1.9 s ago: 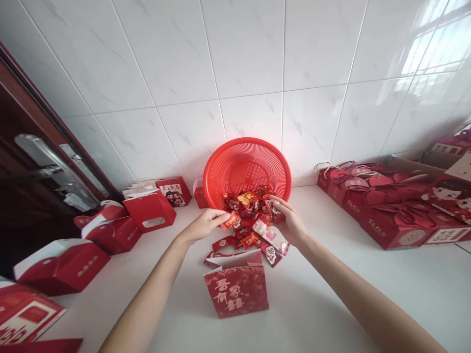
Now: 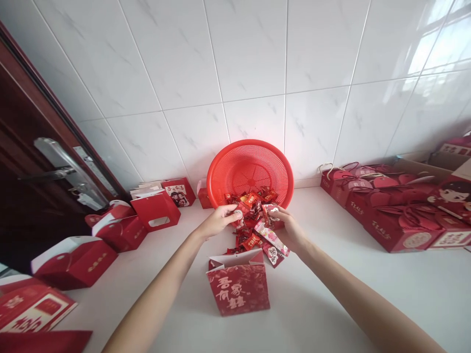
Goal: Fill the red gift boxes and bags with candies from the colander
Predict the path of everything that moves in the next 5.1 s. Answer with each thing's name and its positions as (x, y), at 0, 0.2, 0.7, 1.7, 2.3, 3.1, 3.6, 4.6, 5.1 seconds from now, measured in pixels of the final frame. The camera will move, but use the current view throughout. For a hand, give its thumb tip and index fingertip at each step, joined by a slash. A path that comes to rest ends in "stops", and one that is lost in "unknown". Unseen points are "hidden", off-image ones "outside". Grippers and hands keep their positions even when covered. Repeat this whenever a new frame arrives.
left hand: (246, 215)/(244, 221) (251, 220)/(251, 204) (250, 208)/(250, 206) (256, 216)/(256, 204) (223, 247)/(225, 235) (239, 214)/(238, 207) (246, 242)/(244, 246) (250, 219)/(250, 228) (265, 256)/(260, 260)
right hand: (268, 212)/(267, 211) (267, 212)/(269, 212) (263, 210)/(263, 209) (263, 208)/(264, 208) (274, 202)/(276, 201) (272, 205)/(275, 206) (272, 206)/(274, 206) stops

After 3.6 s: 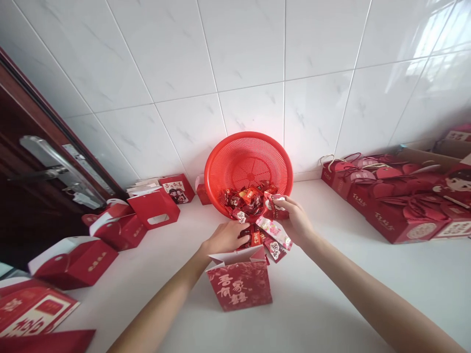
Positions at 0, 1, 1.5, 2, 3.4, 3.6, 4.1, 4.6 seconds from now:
red gift bag with Chinese characters: (240, 281) (240, 281) (240, 281) (240, 281) (245, 279) (248, 277) stops
bunch of red candy packets: (275, 205) (273, 208) (273, 208) (274, 207) (270, 217) (268, 224) (254, 243) (247, 244)
left hand: (246, 237)/(245, 241) (250, 214)/(250, 223) (266, 251)/(261, 254) (258, 228)/(260, 221) (239, 253)/(245, 261) (245, 266)/(255, 247) (248, 283)/(254, 246) (247, 281)/(256, 235)
right hand: (271, 201)/(273, 200) (269, 204)/(271, 203) (270, 203)/(272, 203) (270, 202)/(272, 202) (264, 213)/(264, 212) (260, 225)/(258, 221) (249, 247)/(234, 252) (244, 245)/(222, 242)

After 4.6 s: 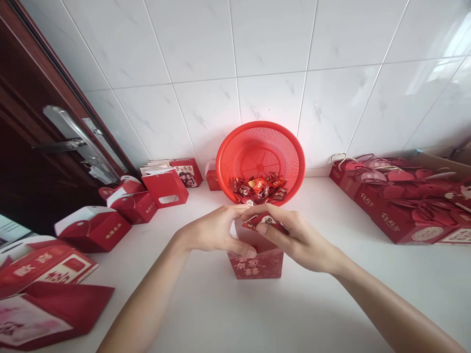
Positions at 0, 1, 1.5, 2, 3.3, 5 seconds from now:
red gift bag with Chinese characters: (258, 258) (257, 257) (270, 258) (273, 252) outside hidden
left hand: (259, 258)/(267, 220) (251, 255)/(273, 239) (258, 237)/(279, 223) (262, 230)/(274, 227) unknown
right hand: (261, 224)/(241, 220) (272, 263)/(254, 207) (287, 240)/(277, 225) (293, 243)/(280, 226) outside unknown

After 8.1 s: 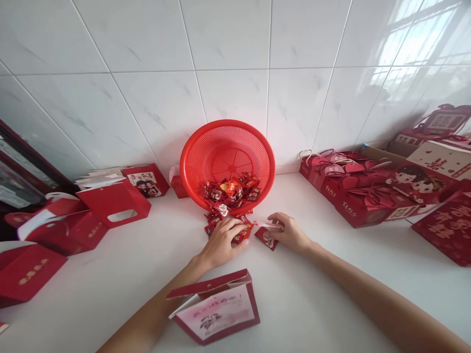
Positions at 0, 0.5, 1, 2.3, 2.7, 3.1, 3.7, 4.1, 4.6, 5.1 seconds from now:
pink floral candy packet: (268, 226) (263, 221) (257, 215) (267, 212) stops
long dark red candy packet: (266, 238) (256, 231) (249, 226) (257, 223) (261, 225) (260, 227) (258, 224) (258, 222) (260, 223) (262, 227)
left hand: (246, 238)/(249, 228) (251, 231)/(253, 229) (245, 223)/(246, 228) (234, 225)/(240, 223) (219, 259)/(219, 245) (225, 240)/(235, 224) (241, 239)/(249, 233) (248, 231)/(249, 225) (249, 231)/(251, 224) (237, 226)/(243, 224)
right hand: (265, 232)/(267, 223) (255, 228)/(259, 228) (248, 226)/(251, 229) (255, 220)/(253, 221) (257, 225)/(258, 227) (256, 229)/(254, 231) (254, 223)/(253, 224) (256, 223)/(253, 227) (252, 230)/(255, 229) (259, 223)/(256, 230)

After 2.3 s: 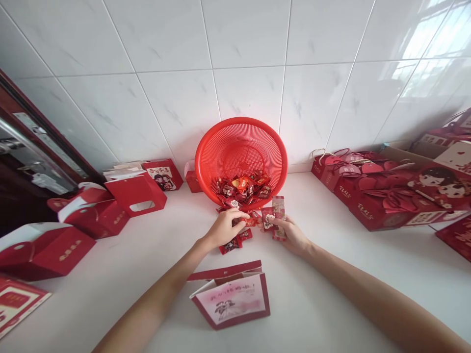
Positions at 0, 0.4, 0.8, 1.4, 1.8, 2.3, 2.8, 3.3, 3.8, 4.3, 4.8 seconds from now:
left hand: (245, 221)/(250, 220) (230, 252)/(231, 239) (236, 235)/(246, 220) (252, 235)/(259, 230) (259, 228)/(259, 222) (260, 227)/(261, 221) (248, 222)/(254, 221) (241, 187)/(243, 184) (248, 196)/(249, 187) (263, 226)/(267, 219) (228, 199)/(235, 196)
right hand: (267, 217)/(264, 218) (268, 222)/(269, 224) (267, 226)/(265, 228) (266, 219)/(264, 221) (267, 220)/(264, 223) (263, 226)/(266, 226) (270, 220)/(267, 227) (265, 217)/(263, 222) (264, 221)/(263, 222) stops

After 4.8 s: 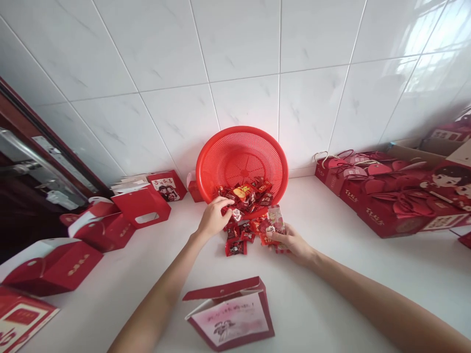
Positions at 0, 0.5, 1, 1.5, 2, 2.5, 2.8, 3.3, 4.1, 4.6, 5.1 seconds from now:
red candy with white emblem: hidden hidden (234, 198) (254, 219) (248, 224) hidden hidden hidden hidden hidden hidden
left hand: (230, 208)/(236, 205) (238, 208)/(239, 207) (232, 198)/(231, 190) (247, 218)/(250, 209) (242, 220)/(250, 209) (229, 198)/(234, 191) (245, 197)/(244, 182) (241, 180)/(244, 180) (256, 184)/(265, 182) (256, 194)/(265, 187) (251, 182)/(259, 182)

